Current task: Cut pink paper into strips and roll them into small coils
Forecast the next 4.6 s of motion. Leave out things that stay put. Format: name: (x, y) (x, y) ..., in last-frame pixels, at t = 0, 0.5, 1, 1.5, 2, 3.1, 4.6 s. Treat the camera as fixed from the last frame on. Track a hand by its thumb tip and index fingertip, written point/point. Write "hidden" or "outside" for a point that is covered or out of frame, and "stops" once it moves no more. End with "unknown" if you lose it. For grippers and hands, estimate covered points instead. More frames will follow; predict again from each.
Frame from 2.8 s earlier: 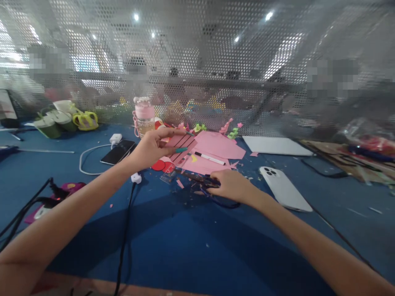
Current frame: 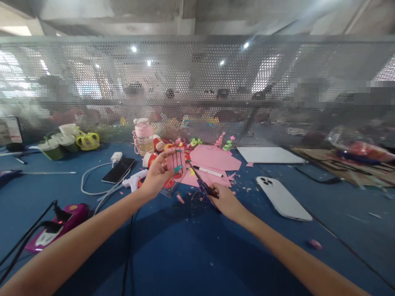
blue-handled scissors: (206, 188) (209, 189) hidden (217, 187) hidden hidden (219, 191)
pink paper piece with black lines: (177, 160) (174, 150) (177, 151) (178, 152) (180, 155) stops
left hand: (180, 169)/(175, 153) (177, 162)/(168, 141) (182, 165)/(172, 142) (181, 163)/(174, 141) (184, 165)/(175, 144) (186, 165)/(176, 144) (186, 168)/(177, 148)
right hand: (202, 195)/(208, 193) (205, 190)/(203, 198) (202, 199)/(200, 208) (202, 200)/(202, 209) (203, 200)/(202, 211) (205, 202)/(203, 213) (202, 198)/(204, 214)

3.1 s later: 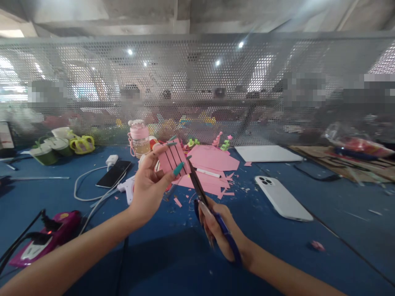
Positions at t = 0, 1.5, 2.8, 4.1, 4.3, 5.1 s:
pink paper piece with black lines: (175, 158) (176, 160) (177, 166) (179, 167) stops
left hand: (180, 169)/(169, 147) (180, 172)/(170, 151) (178, 167)/(175, 156) (181, 169)/(177, 157) (182, 169)/(176, 156) (183, 173)/(177, 167)

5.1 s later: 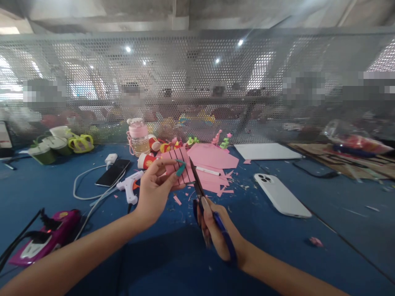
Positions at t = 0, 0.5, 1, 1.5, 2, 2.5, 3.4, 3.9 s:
right hand: (201, 200)/(196, 215) (201, 200)/(197, 214) (199, 198)/(198, 214) (200, 201)/(198, 216) (204, 204)/(197, 213) (202, 201)/(200, 216) (202, 201)/(196, 213) (200, 198)/(205, 217)

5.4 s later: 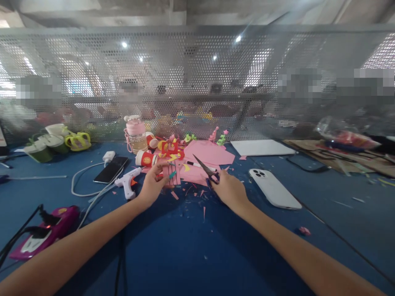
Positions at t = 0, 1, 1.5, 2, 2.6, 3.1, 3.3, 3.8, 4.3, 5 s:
blue-handled scissors: (211, 173) (196, 191) (198, 191) stops
pink paper piece with black lines: (172, 173) (164, 145) (174, 152) (176, 150) (177, 151) (178, 151) (178, 152) (179, 154) stops
left hand: (175, 174)/(169, 166) (168, 156)/(160, 142) (176, 164)/(172, 149) (174, 168)/(175, 144) (175, 169)/(174, 139) (178, 171)/(176, 139) (178, 171)/(176, 139) (178, 173)/(176, 141) stops
right hand: (209, 178)/(215, 178) (191, 187)/(189, 196) unknown

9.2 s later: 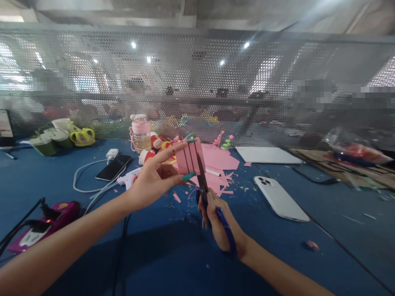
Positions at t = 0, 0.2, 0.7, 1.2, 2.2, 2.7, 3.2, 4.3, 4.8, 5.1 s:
blue-handled scissors: (207, 196) (207, 196) (207, 197) (207, 197) (211, 201) (210, 200) (210, 200) (199, 208) stops
pink paper piece with black lines: (189, 158) (189, 157) (190, 158) (190, 157) (195, 166) (194, 166) (194, 166) (181, 174) (183, 174) (184, 176)
left hand: (188, 178)/(186, 144) (189, 178)/(186, 144) (189, 178)/(186, 144) (189, 179)/(186, 144) (195, 187)/(192, 151) (195, 187)/(192, 151) (195, 186)/(192, 151) (172, 161)/(169, 176) (173, 164)/(176, 176) (175, 165)/(173, 180)
right hand: (206, 198)/(201, 206) (207, 199)/(201, 207) (206, 201)/(202, 209) (206, 200)/(202, 208) (213, 203)/(203, 208) (211, 202)/(203, 208) (210, 200)/(203, 208) (199, 208)/(194, 215) stops

